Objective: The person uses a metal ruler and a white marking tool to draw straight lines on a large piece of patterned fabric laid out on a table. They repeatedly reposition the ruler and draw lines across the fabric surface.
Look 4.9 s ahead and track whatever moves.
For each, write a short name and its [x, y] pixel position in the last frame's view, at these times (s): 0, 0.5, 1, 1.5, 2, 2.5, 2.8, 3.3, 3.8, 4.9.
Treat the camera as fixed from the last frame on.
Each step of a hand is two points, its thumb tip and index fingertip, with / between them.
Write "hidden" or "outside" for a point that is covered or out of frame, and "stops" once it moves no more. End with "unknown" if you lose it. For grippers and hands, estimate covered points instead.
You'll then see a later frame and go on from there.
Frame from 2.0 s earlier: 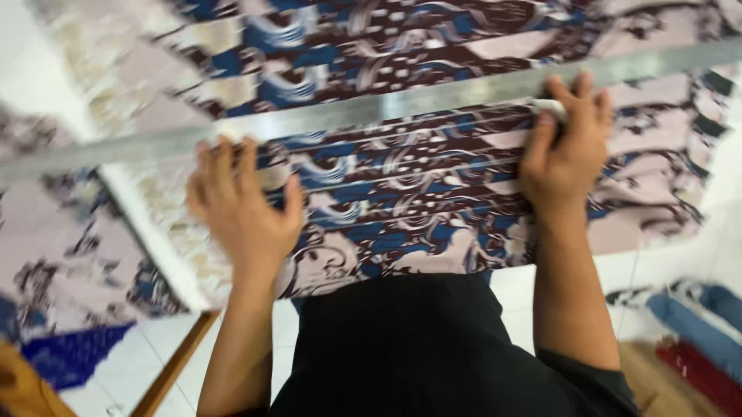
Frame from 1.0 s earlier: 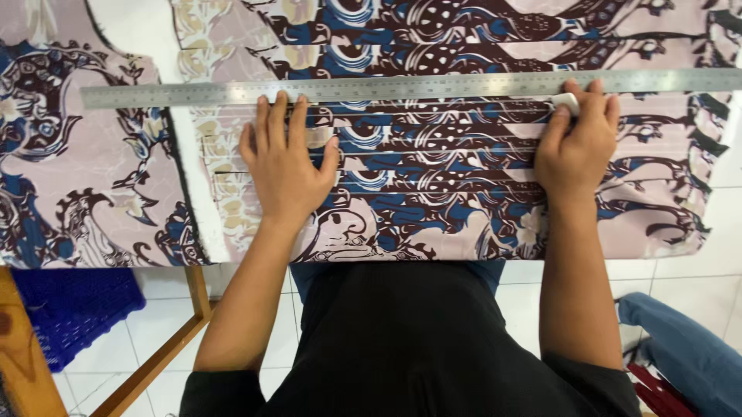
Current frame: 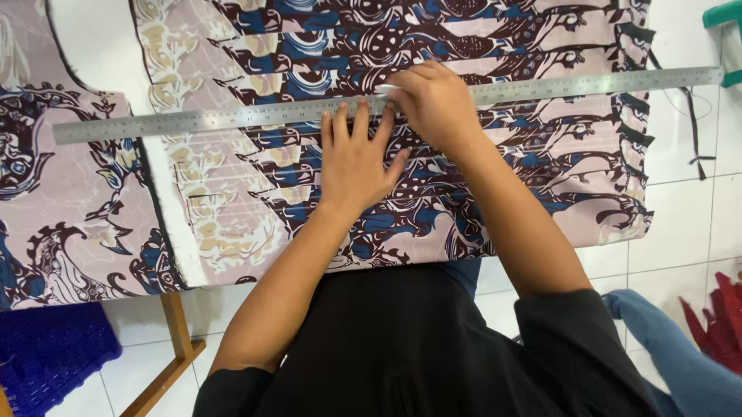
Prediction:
long metal ruler: [388, 104] [393, 102] [411, 101] [407, 104] [377, 109] [347, 111] [312, 113] [302, 114] [304, 122] [377, 118]
white tailor's chalk: [387, 89] [372, 90] [525, 80] [650, 60] [430, 84] [385, 91] [292, 100] [159, 104] [326, 73] [521, 129]
left hand: [405, 152]/[388, 106] [407, 152]/[387, 111] [405, 153]/[389, 107] [406, 155]/[389, 110] [399, 158]/[371, 110] [395, 160]/[364, 110] [389, 168]/[360, 119] [373, 178]/[353, 132] [368, 167]/[351, 125] [299, 178]/[261, 148]
right hand: [393, 91]/[393, 83] [379, 96]/[376, 85] [530, 79]/[529, 75] [651, 67]/[646, 63] [434, 88]/[436, 79] [387, 96]/[384, 85] [298, 105]/[292, 90] [162, 110]/[157, 100] [329, 80]/[336, 71] [521, 132]/[527, 126]

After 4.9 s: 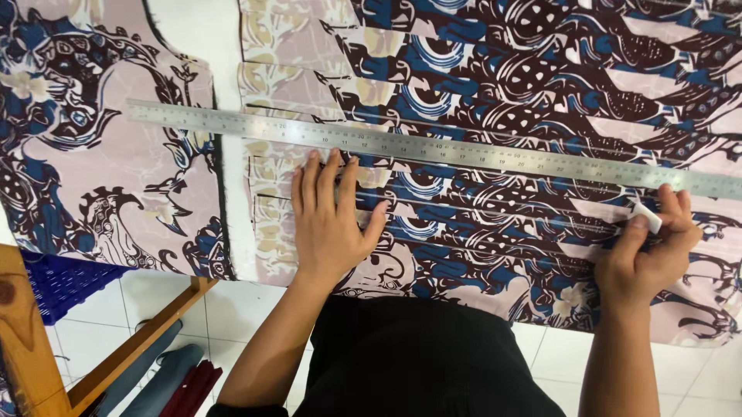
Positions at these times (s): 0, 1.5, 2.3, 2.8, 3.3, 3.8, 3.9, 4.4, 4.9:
long metal ruler: [487, 158] [501, 153] [486, 151] [503, 153] [510, 153] [485, 154] [492, 153] [506, 153] [498, 145]
white tailor's chalk: [646, 218] [666, 207] [659, 204] [660, 207] [664, 207] [653, 207] stops
left hand: [380, 203]/[350, 162] [376, 172]/[340, 128] [372, 167]/[339, 132] [372, 168]/[342, 130] [367, 168]/[339, 131] [365, 165]/[334, 130] stops
right hand: [645, 220]/[656, 218] [665, 208]/[676, 197] [656, 205]/[669, 196] [658, 207]/[672, 196] [661, 207]/[673, 204] [650, 212]/[661, 197] [650, 216]/[662, 200] [653, 206]/[663, 203] [655, 211]/[664, 206]

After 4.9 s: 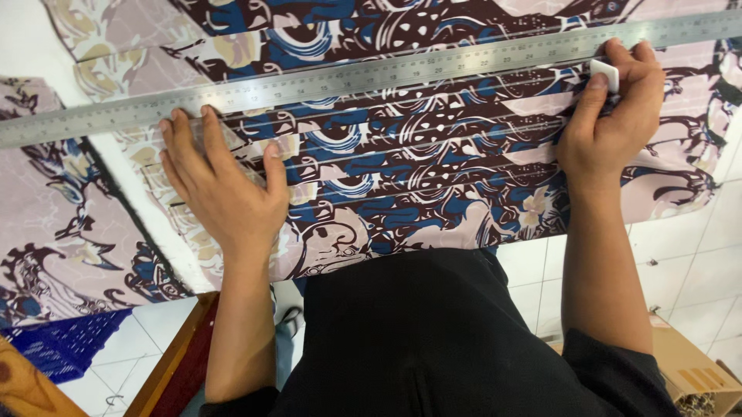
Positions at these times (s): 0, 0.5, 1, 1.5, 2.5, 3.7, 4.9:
long metal ruler: [412, 67] [427, 61] stops
white tailor's chalk: [604, 75] [671, 114] [732, 65] outside outside outside outside
left hand: [268, 146]/[206, 112] [495, 268]/[500, 252] [560, 299]/[592, 269] [592, 300]/[621, 244] [649, 198]/[669, 149] [598, 226]/[630, 167] [630, 233]/[686, 179]
right hand: [603, 83]/[612, 74] [654, 135]/[666, 119] [738, 93]/[732, 68] outside outside outside outside

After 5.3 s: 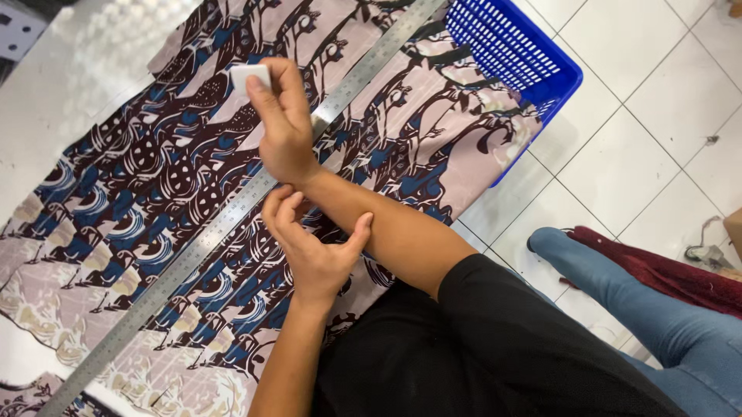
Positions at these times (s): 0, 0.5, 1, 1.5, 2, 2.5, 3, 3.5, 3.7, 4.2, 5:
long metal ruler: [269, 176] [269, 176] [269, 176] [269, 176] [269, 176] [269, 176] [266, 234] [252, 254] [262, 244] [278, 233] [274, 229]
white tailor's chalk: [250, 79] [251, 93] [259, 93] [254, 97] [245, 100] [228, 157] [288, 178] [285, 177] [289, 174] [305, 175] [306, 177]
left hand: [363, 218]/[300, 198] [368, 225]/[305, 208] [359, 228]/[293, 205] [355, 231]/[288, 208] [354, 229]/[288, 210] [239, 282]/[206, 278] [207, 320]/[168, 317] [172, 295]/[128, 294] [198, 305]/[152, 303] [214, 312]/[169, 315] [211, 321]/[160, 327]
right hand: [260, 81]/[256, 79] [256, 97]/[255, 100] [265, 99]/[261, 100] [260, 103]/[256, 104] [250, 108]/[248, 108] [236, 164]/[232, 142] [290, 180]/[288, 166] [290, 176]/[290, 173] [294, 174]/[292, 169] [303, 177]/[295, 160] [305, 176]/[300, 166]

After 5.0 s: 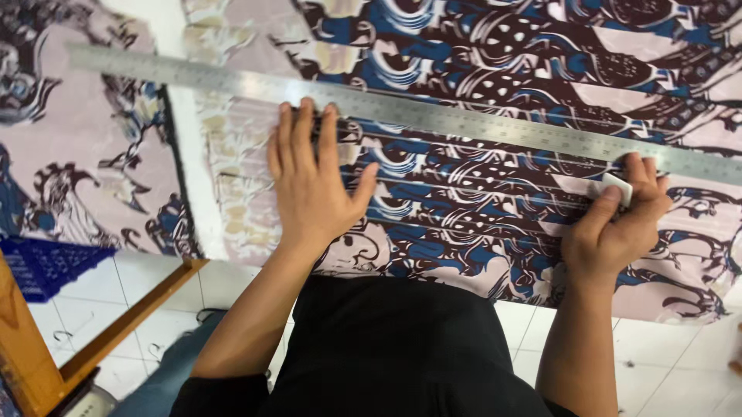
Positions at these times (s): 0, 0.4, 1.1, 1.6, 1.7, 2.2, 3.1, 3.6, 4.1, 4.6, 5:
long metal ruler: [446, 122] [453, 120] [450, 119] [491, 126] [490, 124] [494, 125] [494, 123] [496, 123] [493, 123] [486, 121] [495, 124]
left hand: [371, 164]/[328, 107] [364, 167]/[320, 113] [308, 162]/[263, 113] [314, 153]/[268, 108] [314, 153]/[268, 108] [316, 150]/[270, 105] [316, 146]/[268, 100] stops
right hand: [617, 189]/[629, 178] [614, 193]/[626, 180] [620, 189]/[629, 182] [623, 188]/[632, 182] [627, 187]/[634, 181] [629, 186]/[639, 176] [628, 185]/[642, 173] [627, 184]/[642, 170] [630, 187]/[651, 164] [628, 188]/[646, 167] [626, 189]/[645, 163]

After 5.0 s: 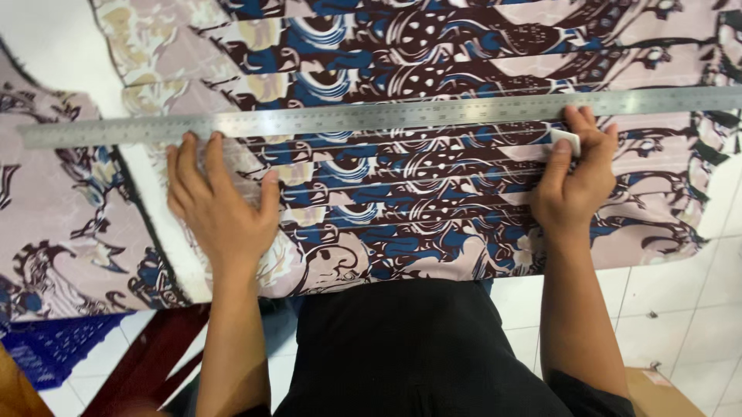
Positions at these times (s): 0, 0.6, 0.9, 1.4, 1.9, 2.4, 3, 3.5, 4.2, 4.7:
long metal ruler: [435, 112] [437, 119] [439, 115] [446, 113] [452, 109] [451, 110] [454, 109] [461, 106] [450, 108] [451, 107]
left hand: [272, 171]/[215, 137] [270, 180]/[216, 139] [274, 180]/[217, 141] [276, 177]/[215, 135] [276, 172]/[221, 135] [281, 169]/[223, 133] [283, 168]/[225, 132] [285, 164]/[224, 130] [285, 163]/[226, 127] [289, 161]/[229, 126]
right hand: [565, 142]/[574, 115] [562, 145]/[573, 129] [562, 141]/[572, 132] [564, 141]/[575, 133] [569, 139]/[583, 121] [570, 141]/[582, 126] [568, 142]/[587, 121] [569, 139]/[588, 116] [568, 140]/[581, 129] [563, 140]/[571, 141]

